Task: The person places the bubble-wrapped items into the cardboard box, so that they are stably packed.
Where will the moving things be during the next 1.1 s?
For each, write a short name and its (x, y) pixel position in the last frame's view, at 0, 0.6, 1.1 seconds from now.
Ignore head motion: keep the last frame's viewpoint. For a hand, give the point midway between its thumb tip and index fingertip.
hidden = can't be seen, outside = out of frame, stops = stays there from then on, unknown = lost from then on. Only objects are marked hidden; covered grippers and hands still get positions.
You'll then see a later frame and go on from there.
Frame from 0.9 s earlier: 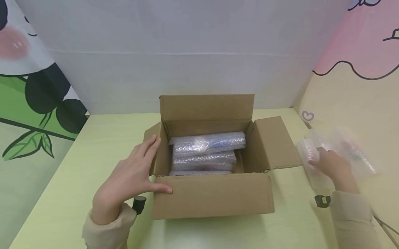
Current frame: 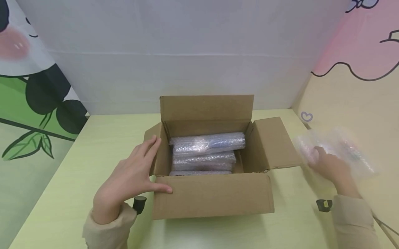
pale pink bubble-wrapped item: (313, 155) (322, 119) (275, 96)
right hand: (304, 153) (318, 123) (276, 104)

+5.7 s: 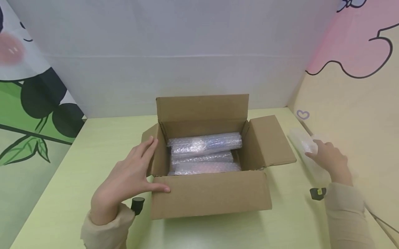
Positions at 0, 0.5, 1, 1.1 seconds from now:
wide white bubble-wrapped item with yellow and blue marks: (311, 154) (312, 154) (315, 126) (314, 118)
right hand: (303, 147) (303, 149) (311, 124) (311, 118)

